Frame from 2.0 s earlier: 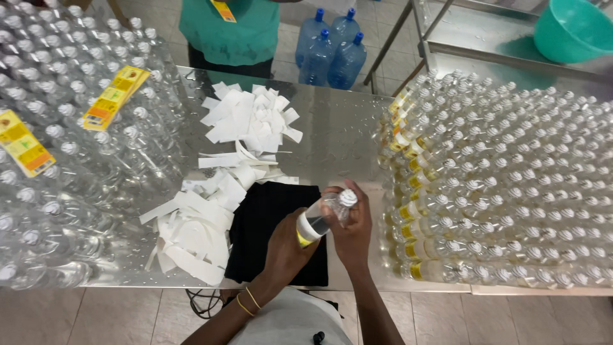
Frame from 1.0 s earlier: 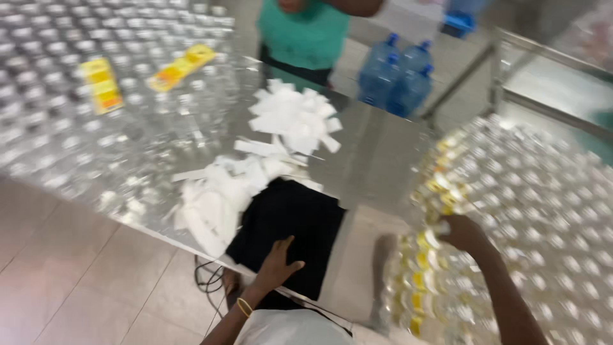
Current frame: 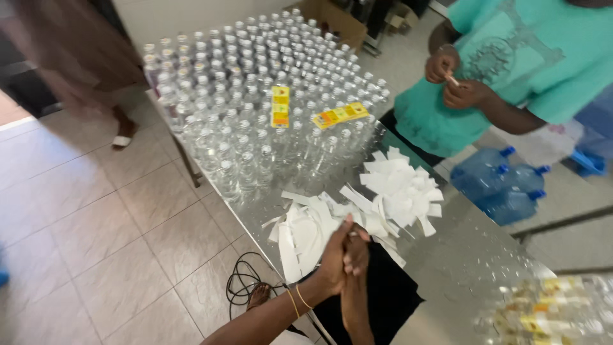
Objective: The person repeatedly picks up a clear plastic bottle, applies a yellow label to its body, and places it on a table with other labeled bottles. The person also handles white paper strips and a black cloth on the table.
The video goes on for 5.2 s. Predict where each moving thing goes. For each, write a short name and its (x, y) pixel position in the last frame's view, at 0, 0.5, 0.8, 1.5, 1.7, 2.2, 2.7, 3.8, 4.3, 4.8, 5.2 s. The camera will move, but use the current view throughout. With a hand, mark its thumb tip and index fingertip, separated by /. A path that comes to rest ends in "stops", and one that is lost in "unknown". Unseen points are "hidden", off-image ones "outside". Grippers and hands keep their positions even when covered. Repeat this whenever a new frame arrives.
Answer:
clear plastic bottle: (265, 164) (265, 164) (273, 166) (354, 220) (361, 268) (347, 275) (406, 320) (373, 286) stops
yellow label: (280, 106) (280, 106) (280, 106) (280, 104) (293, 100) (357, 186) (365, 215) (400, 262) (405, 283) (395, 268) (378, 277)
white backing paper strip: hidden hidden hidden hidden hidden hidden hidden hidden hidden (419, 288) (362, 295)
left hand: (349, 217)/(367, 241) (311, 218)/(328, 207) (281, 147)/(281, 124) (275, 125)/(278, 123) (278, 106)/(279, 105) (328, 186)/(326, 181) (335, 214)/(331, 207) (379, 260)/(384, 255) (389, 280)/(396, 276) (371, 246)/(374, 242) (374, 266)/(379, 250)
right hand: (363, 254)/(365, 232) (333, 200)/(328, 184) (266, 180)/(276, 157) (345, 227)/(365, 227) (372, 262)/(386, 268) (355, 265)/(374, 270) (403, 324)/(410, 327) (380, 266)/(403, 251) (392, 282)/(398, 270) (419, 303)/(415, 295) (399, 281)/(403, 270)

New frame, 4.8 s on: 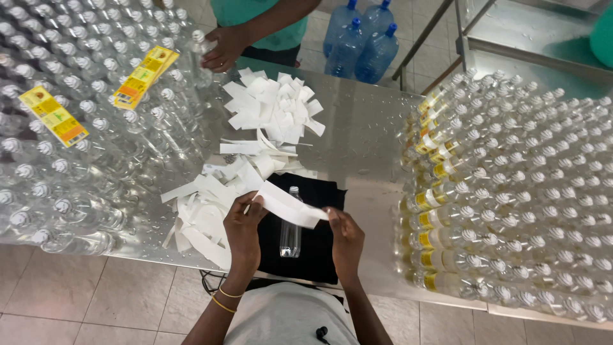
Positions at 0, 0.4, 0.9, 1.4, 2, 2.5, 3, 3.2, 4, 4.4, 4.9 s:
yellow label: (290, 206) (283, 225) (286, 247) (286, 213) (291, 204) (279, 203) (289, 226) (289, 235) (292, 238) stops
white backing paper strip: (314, 214) (273, 257) (273, 233) (260, 213) (224, 205) (211, 209) stops
left hand: (261, 200)/(262, 192) (278, 212)/(274, 194) (285, 221)/(288, 207) (243, 210)/(256, 208) (187, 187)/(196, 192) (258, 205)/(285, 215) (283, 228)/(282, 230) (284, 236)/(280, 238) (283, 237)/(278, 242) stops
right hand: (330, 214)/(325, 207) (302, 212)/(300, 199) (295, 218)/(293, 209) (306, 218)/(301, 217) (333, 210)/(330, 211) (297, 230)/(282, 235) (326, 249)/(327, 237) (311, 248)/(308, 244) (312, 243)/(310, 242) (312, 245)/(311, 244) (306, 243)/(307, 246)

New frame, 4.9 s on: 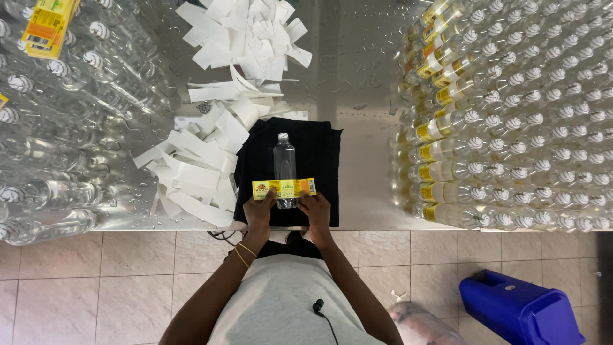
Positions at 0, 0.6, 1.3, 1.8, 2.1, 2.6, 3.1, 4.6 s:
clear plastic bottle: (284, 171) (279, 167) (272, 173) (251, 193) (253, 189) (243, 195) (317, 203) (437, 108)
yellow label: (284, 189) (291, 188) (288, 204) (261, 228) (199, 248) (212, 254) (301, 227) (426, 116)
left hand: (276, 187)/(271, 191) (264, 177)/(256, 170) (283, 169)/(268, 167) (257, 179)/(240, 168) (274, 192)/(247, 163) (262, 212)/(217, 192) (314, 206)/(301, 180) (280, 220)/(264, 204)
right hand: (300, 191)/(302, 192) (292, 199)/(319, 174) (284, 196)/(297, 160) (283, 178)/(276, 156) (247, 197)/(250, 120) (240, 178)/(254, 132) (315, 209)/(324, 157) (443, 103)/(419, 98)

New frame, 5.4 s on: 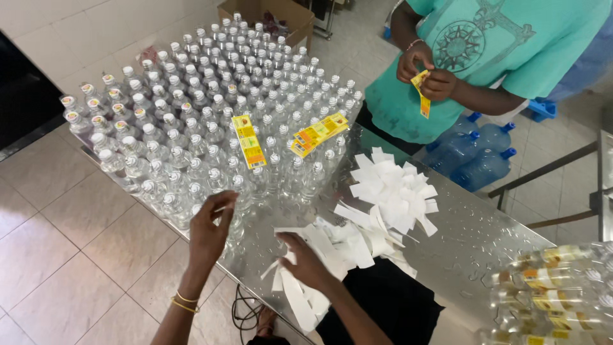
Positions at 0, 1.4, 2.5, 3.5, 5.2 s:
clear plastic bottle: (238, 195) (385, 323) (370, 299) (425, 344) (413, 316)
yellow label: (248, 141) (263, 144) (363, 267) (368, 269) hidden
left hand: (234, 207)/(236, 195) (250, 150)/(245, 155) (326, 274)/(318, 267) (330, 267)/(324, 261) unknown
right hand: (283, 258)/(280, 231) (371, 314)/(380, 321) (331, 319)/(334, 305) outside unknown

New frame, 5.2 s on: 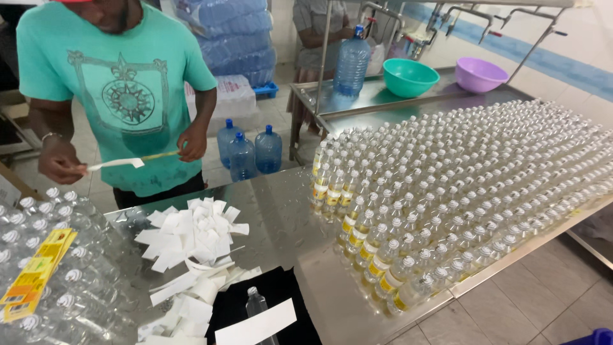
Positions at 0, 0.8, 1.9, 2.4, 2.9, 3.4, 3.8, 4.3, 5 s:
yellow label: hidden hidden (355, 331) (363, 334) (357, 342) (343, 321) (307, 308) (275, 317) (236, 337)
white backing paper strip: hidden hidden hidden hidden hidden hidden (336, 278) (286, 344) outside

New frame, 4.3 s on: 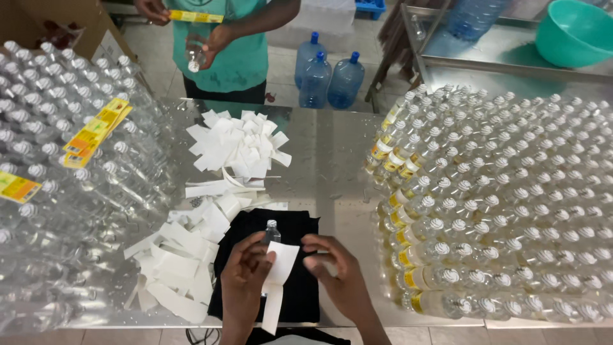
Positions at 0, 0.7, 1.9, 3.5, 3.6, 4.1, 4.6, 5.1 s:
yellow label: (280, 264) (235, 267) (221, 297) (231, 234) (238, 235) (258, 238) (244, 251) (272, 252)
white backing paper strip: (272, 309) (203, 284) (201, 293) (150, 257) (155, 252) (124, 256) (120, 267) (120, 267)
left hand: (270, 256)/(260, 234) (227, 275)/(234, 263) (206, 278)/(219, 268) (122, 255)/(136, 256) (129, 251)/(124, 251) (114, 245)/(119, 233) (241, 249)/(263, 248) (269, 249)/(270, 245)
right hand: (308, 258)/(305, 241) (240, 275)/(242, 270) (220, 283)/(223, 274) (269, 230)/(257, 225) (277, 229)/(266, 225) (283, 247)/(286, 239) (263, 272)/(254, 264) (309, 272)/(300, 269)

